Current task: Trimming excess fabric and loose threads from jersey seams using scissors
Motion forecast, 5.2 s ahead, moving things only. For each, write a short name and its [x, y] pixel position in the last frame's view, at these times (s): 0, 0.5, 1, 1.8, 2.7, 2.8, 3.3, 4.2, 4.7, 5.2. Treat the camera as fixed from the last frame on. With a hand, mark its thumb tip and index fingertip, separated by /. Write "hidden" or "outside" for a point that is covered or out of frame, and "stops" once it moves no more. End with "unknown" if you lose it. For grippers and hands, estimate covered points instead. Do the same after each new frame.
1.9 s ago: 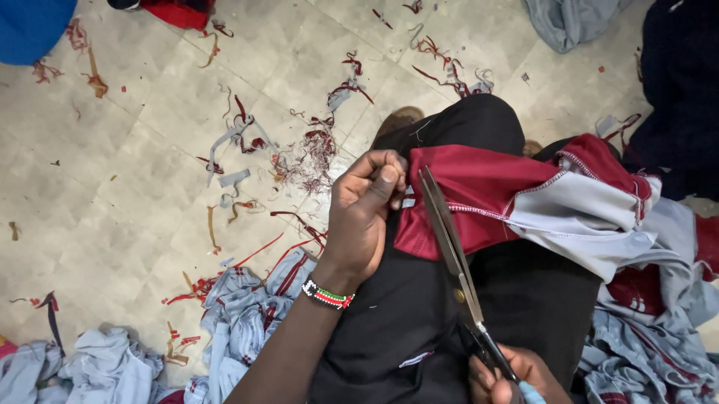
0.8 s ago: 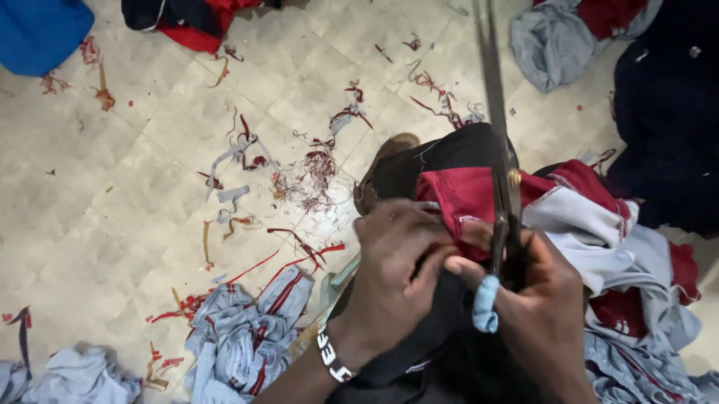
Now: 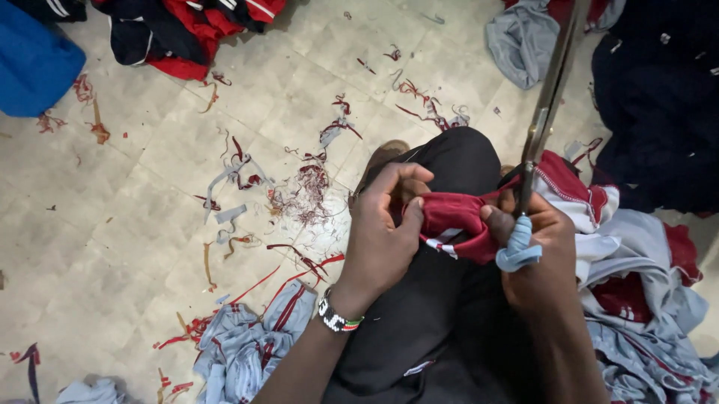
large metal tailor scissors: [537, 132] [507, 138] [502, 150] [496, 304] [532, 181] [518, 216] [537, 233] [519, 310] [501, 315] [503, 314]
grey jersey with maroon sleeves: [537, 204] [538, 206] [533, 206] [525, 219] [551, 214] [549, 219] [531, 211] [542, 209] stops
left hand: [419, 200]/[431, 178] [436, 226]/[433, 204] [410, 209]/[421, 205] [416, 210]/[416, 209] [417, 220]/[448, 233] [438, 221]/[460, 230] [445, 238]/[402, 195] [473, 262]/[471, 189] [478, 271]/[475, 208] [483, 257]/[481, 232]
right hand: [485, 210]/[494, 215] [467, 208]/[484, 212] [482, 229]/[500, 223] [556, 385]/[546, 386] [469, 270]/[490, 265] [458, 294]/[482, 284] [496, 316]/[513, 301] [544, 362]/[540, 374] outside/[578, 396] outside/[606, 391]

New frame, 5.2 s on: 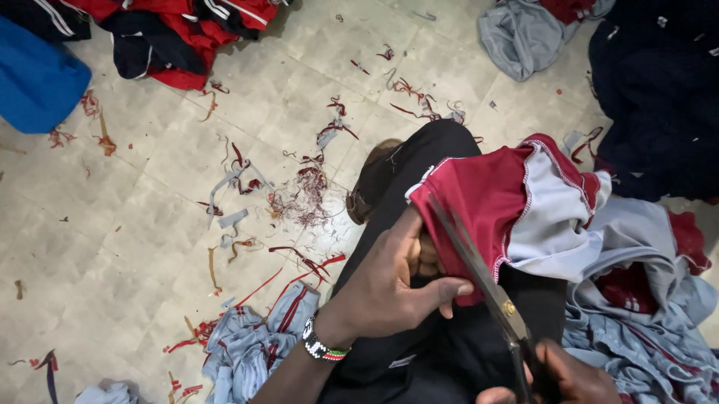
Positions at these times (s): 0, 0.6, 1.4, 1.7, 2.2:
large metal tailor scissors: [507, 309] [537, 349] [508, 338] [494, 325] [510, 345]
grey jersey with maroon sleeves: [517, 213] [547, 209] [537, 236] [506, 214] [494, 212]
left hand: [457, 261]/[455, 236] [502, 302]/[502, 270] [475, 320]/[466, 278] [405, 298]/[410, 240] [412, 287]/[421, 229]
right hand: [619, 400]/[615, 383] outside outside [484, 399]/[510, 378] [527, 392]/[533, 378]

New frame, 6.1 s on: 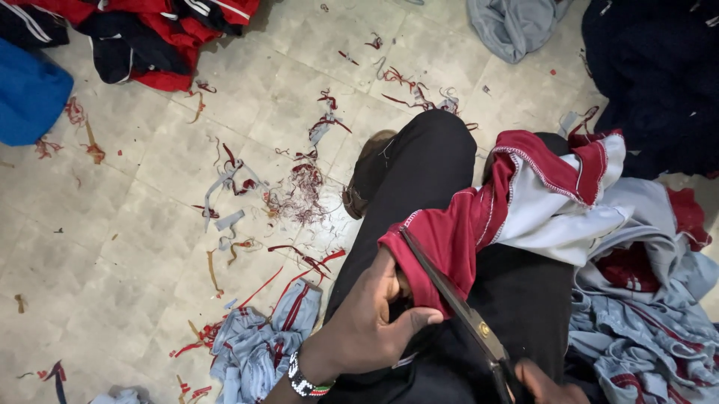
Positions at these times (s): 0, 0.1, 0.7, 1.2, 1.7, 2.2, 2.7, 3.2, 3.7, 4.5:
large metal tailor scissors: [482, 330] [482, 327] [481, 312] [485, 307] [471, 340] outside stops
grey jersey with maroon sleeves: [511, 213] [512, 210] [513, 207] [519, 206] [511, 213] [472, 183] [503, 171] [580, 187] [537, 187] [515, 186]
left hand: [436, 319]/[431, 242] [439, 322]/[433, 246] [410, 305]/[404, 225] [433, 318]/[430, 244] [359, 285]/[352, 227] [342, 197]/[321, 163] [487, 175]/[486, 153] [606, 151]/[619, 112] [503, 188]/[499, 166] [436, 188]/[432, 167]
right hand: [514, 392]/[518, 389] [518, 388]/[520, 385] [506, 391]/[509, 378] [511, 373]/[503, 372] [502, 398]/[508, 382] outside/[518, 373] [636, 181]/[630, 191] [681, 268]/outside [560, 263]/[563, 224] [662, 245]/[658, 246]

